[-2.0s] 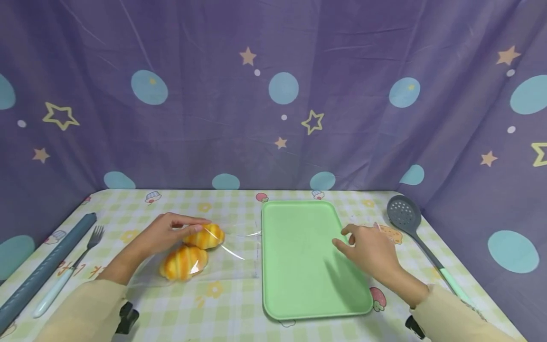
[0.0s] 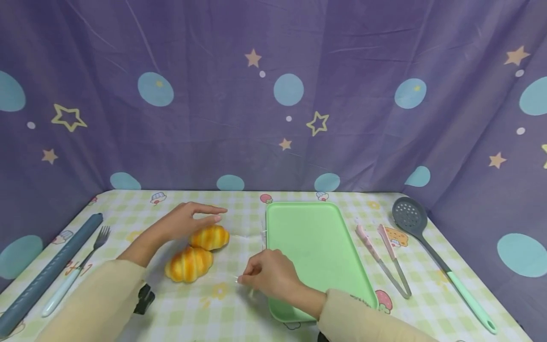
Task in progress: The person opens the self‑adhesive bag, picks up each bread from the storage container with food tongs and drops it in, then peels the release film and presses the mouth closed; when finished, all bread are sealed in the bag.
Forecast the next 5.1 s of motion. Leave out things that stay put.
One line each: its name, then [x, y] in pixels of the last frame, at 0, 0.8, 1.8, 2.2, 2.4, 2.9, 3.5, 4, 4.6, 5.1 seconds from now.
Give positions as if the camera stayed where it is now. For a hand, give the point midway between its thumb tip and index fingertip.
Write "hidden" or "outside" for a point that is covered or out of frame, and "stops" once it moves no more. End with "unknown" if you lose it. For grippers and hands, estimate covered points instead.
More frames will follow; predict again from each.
clear self-adhesive plastic bag with two breads: [204, 254] [212, 250] [209, 250] [206, 244] [208, 241] [218, 229] [226, 211] [229, 212] [227, 214] [226, 217]
left hand: [218, 215] [239, 221] [229, 214] [220, 198] [213, 190] [199, 177] [189, 172] [185, 186] [186, 186] [176, 193]
right hand: [234, 283] [231, 289] [233, 266] [236, 258] [242, 252] [257, 223] [265, 190] [265, 179] [260, 188] [263, 192]

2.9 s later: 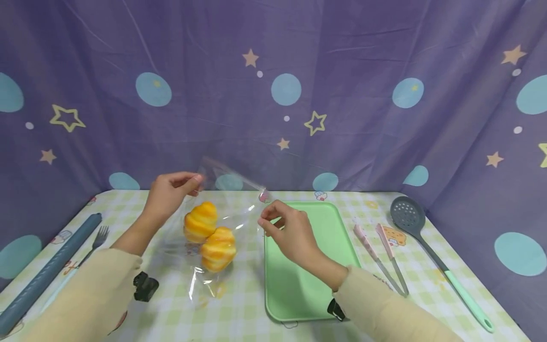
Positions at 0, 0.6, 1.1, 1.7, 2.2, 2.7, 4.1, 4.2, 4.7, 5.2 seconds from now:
clear self-adhesive plastic bag with two breads: [215, 229] [223, 211] [226, 212] [225, 214] [223, 216] [224, 215] [224, 215] [225, 215] [228, 218] [228, 220]
left hand: [197, 177] [186, 172] [183, 186] [183, 186] [174, 193] [177, 188] [178, 181] [179, 181] [195, 181] [205, 183]
right hand: [254, 222] [262, 190] [262, 179] [257, 187] [261, 192] [259, 187] [267, 184] [267, 175] [203, 176] [201, 177]

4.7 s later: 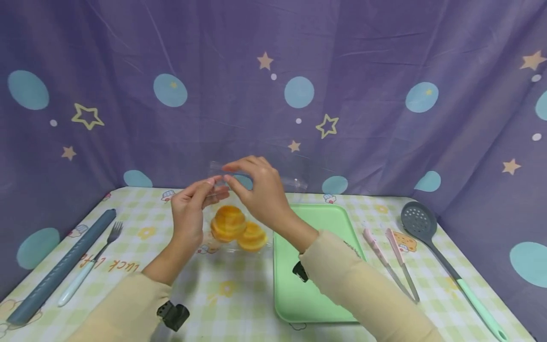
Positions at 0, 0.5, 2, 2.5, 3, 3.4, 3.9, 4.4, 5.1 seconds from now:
thin clear release film strip: hidden hidden [236, 177] [239, 173] [241, 174] [248, 173] [260, 170] [277, 173] [297, 168]
left hand: [210, 180] [219, 182] [227, 182] [220, 179] [212, 175] [202, 171] [193, 172] stops
right hand: [218, 175] [215, 176] [228, 173] [238, 166] [244, 172] [254, 170] [272, 169] [293, 170] [321, 164]

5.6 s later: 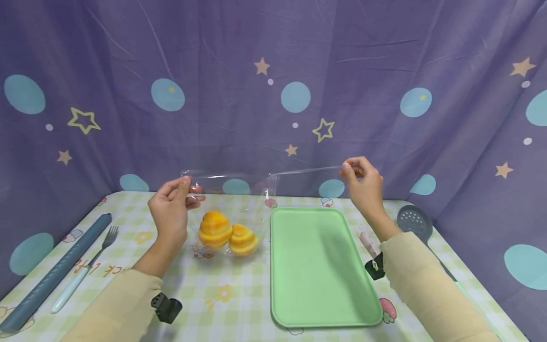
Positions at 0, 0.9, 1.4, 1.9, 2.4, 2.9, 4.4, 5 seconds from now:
thin clear release film strip: [308, 170] [335, 168] [333, 184] hidden hidden hidden [244, 290] [240, 275]
right hand: [338, 164] [371, 155] [330, 172] [263, 210] [241, 244] [236, 254] [240, 286] [237, 261]

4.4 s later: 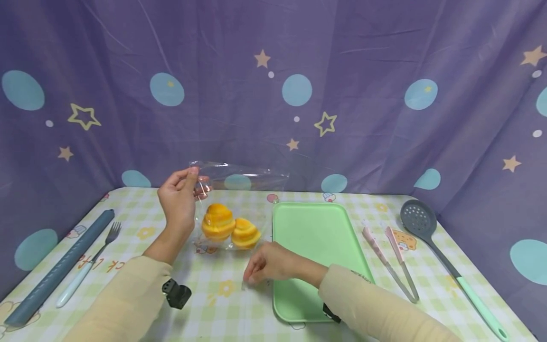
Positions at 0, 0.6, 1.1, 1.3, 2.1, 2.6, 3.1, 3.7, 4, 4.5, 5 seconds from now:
thin clear release film strip: [245, 286] [241, 271] [256, 276] [254, 277] [255, 276] [253, 283] [253, 286] stops
right hand: [241, 282] [238, 257] [267, 262] [259, 266] [262, 259] [266, 272] [265, 273] [265, 269] [256, 248] [273, 190] [270, 188]

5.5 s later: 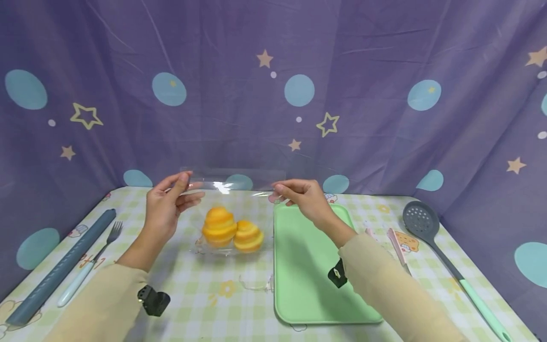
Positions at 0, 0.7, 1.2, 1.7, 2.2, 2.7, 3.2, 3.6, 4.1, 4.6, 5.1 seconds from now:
left hand: [183, 174] [190, 179] [192, 181] [191, 183] [188, 182] [191, 183] [191, 177] [196, 181] [195, 180] [196, 181] [213, 179]
right hand: [267, 187] [270, 185] [272, 187] [274, 188] [276, 190] [271, 193] [272, 188] [272, 188] [275, 202] [271, 194] [230, 190]

